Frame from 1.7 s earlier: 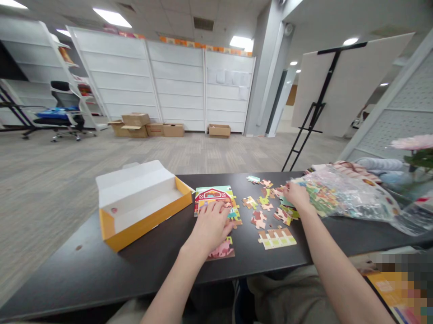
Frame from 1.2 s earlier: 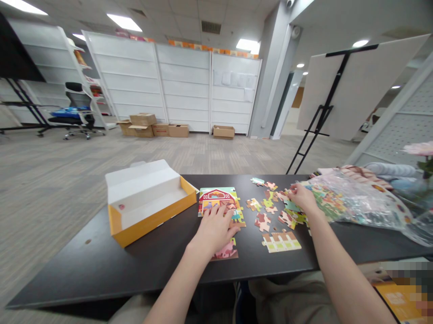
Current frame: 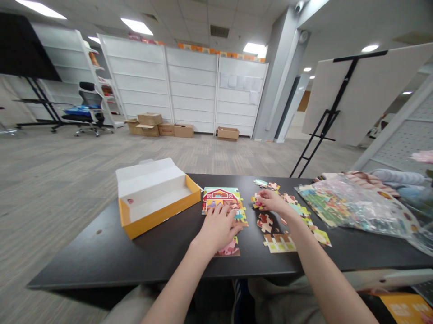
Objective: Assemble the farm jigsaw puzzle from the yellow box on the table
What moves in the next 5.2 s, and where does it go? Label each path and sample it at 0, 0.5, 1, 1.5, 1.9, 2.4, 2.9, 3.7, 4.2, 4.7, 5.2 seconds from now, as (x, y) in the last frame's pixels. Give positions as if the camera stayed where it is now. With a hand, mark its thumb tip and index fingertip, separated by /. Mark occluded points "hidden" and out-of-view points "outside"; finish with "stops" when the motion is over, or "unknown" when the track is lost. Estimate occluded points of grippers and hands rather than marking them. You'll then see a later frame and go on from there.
pink and yellow puzzle piece: (256, 199) (247, 207) (247, 207) (252, 208) stops
green and brown fence puzzle piece: (267, 202) (267, 202) (267, 202) (267, 202) (267, 202) (267, 202) (269, 204) (277, 246) (271, 240) (265, 243) (263, 241)
left hand: (242, 227)/(236, 212) (241, 227)/(236, 212) (241, 227)/(236, 213) (241, 226)/(236, 213) (240, 226)/(236, 211) (240, 226)/(236, 211) (240, 226)/(237, 212) (251, 241)/(258, 234) (252, 241)/(243, 237) (243, 250)/(245, 239) (246, 251)/(250, 232)
right hand: (253, 198)/(257, 198) (247, 203)/(251, 206) (248, 205)/(251, 206) (268, 192)/(268, 194) (294, 196)/(295, 197) (262, 204)/(270, 207) (262, 206)/(264, 200) (265, 230)/(265, 220) (265, 249)/(260, 235) (262, 251)/(254, 238) (262, 254)/(256, 236)

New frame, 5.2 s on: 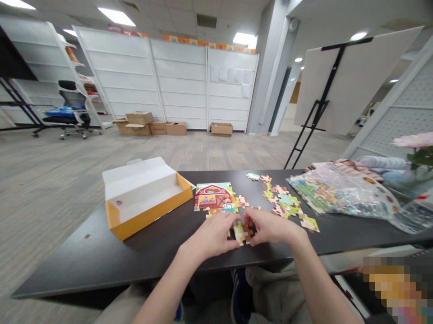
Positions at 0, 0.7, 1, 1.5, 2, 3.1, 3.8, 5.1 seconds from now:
green and brown fence puzzle piece: (240, 232) (241, 222) (243, 222) (242, 234) (240, 224) (248, 233) (246, 230) (248, 235)
left hand: (238, 243)/(242, 224) (241, 228)/(244, 212) (239, 227)/(242, 213) (228, 253)/(233, 230) (243, 239)/(244, 218) (246, 242)/(255, 221) (244, 244)/(253, 220) (258, 247)/(241, 229)
right hand: (254, 244)/(248, 228) (246, 218)/(244, 214) (246, 219)/(246, 218) (243, 226)/(241, 226) (244, 224)/(239, 211) (253, 227)/(256, 231) (257, 228)/(260, 229) (273, 243)/(266, 230)

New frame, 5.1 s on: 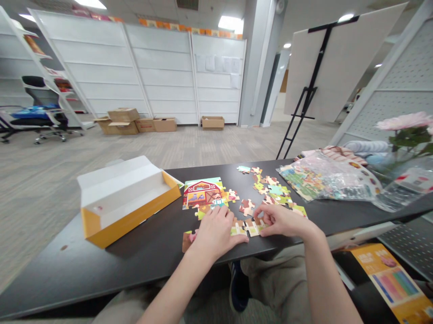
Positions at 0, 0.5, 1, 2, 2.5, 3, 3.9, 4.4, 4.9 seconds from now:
green and brown fence puzzle piece: (238, 229) (239, 231) (238, 231) (247, 230) stops
cream, brown and green puzzle piece: hidden hidden hidden hidden (268, 202) (259, 205) (255, 207) stops
left hand: (249, 240)/(232, 223) (240, 241)/(236, 226) (239, 243)/(238, 226) (241, 238)/(247, 232) (244, 236)/(247, 232) (243, 237)/(246, 232) (241, 238)/(245, 233) (241, 239)/(243, 234) (240, 239)/(238, 235)
right hand: (263, 235)/(256, 222) (251, 238)/(246, 225) (250, 239)/(244, 227) (260, 218)/(256, 211) (281, 200)/(286, 198) (273, 195)/(274, 192) (284, 191)/(282, 187) (291, 188)/(290, 187) (290, 209)/(296, 204)

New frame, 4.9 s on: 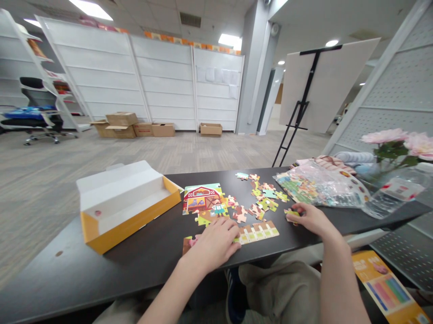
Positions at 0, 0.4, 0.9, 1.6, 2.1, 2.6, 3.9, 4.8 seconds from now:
lime green and brown puzzle piece: (292, 215) (287, 211) (265, 206) hidden hidden hidden hidden hidden
teal and green puzzle piece: (269, 193) (269, 193) (269, 193) hidden hidden (274, 193) (259, 182) (285, 193)
right hand: (287, 215)/(292, 210) (283, 210)/(284, 208) (260, 208)/(262, 202) (257, 195)/(255, 193) (267, 192)/(272, 189) (273, 196)/(274, 192) (259, 187)/(260, 179) (290, 194)/(286, 189)

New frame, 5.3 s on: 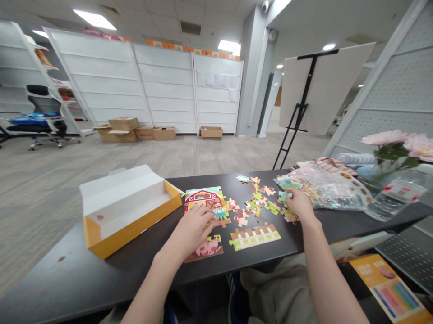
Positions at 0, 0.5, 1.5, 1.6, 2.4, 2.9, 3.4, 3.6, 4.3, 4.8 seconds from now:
teal and green puzzle piece: (285, 195) (279, 194) (269, 191) (269, 191) hidden hidden hidden hidden (269, 184) (269, 184)
left hand: (213, 223)/(215, 222) (211, 217)/(211, 214) stops
right hand: (288, 197)/(286, 192) (252, 181)/(252, 179) (271, 187)/(270, 183) (271, 188)/(270, 184) (252, 184)/(253, 186) (248, 208)/(248, 202) (253, 206)/(249, 201) (251, 208)/(250, 201) (245, 227)/(243, 210) (244, 218)/(247, 212)

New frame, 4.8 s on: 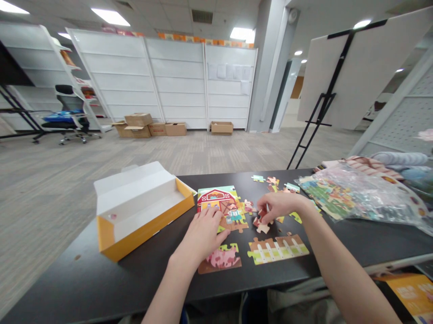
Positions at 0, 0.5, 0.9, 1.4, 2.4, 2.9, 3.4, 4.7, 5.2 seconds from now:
brown and cream puzzle piece: (261, 224) (265, 217) (262, 204) stops
cream, brown and green puzzle piece: (275, 215) (275, 215) (275, 215) (275, 215) (275, 215) (282, 217) (287, 219) (277, 206) (277, 206)
right hand: (264, 226)/(267, 218) (267, 217)/(270, 215) (262, 203)/(264, 199) (258, 206)/(267, 203) (275, 218)/(270, 202) (281, 209)/(279, 204) (281, 222)/(279, 211) (269, 202)/(268, 202) (282, 206)/(274, 201)

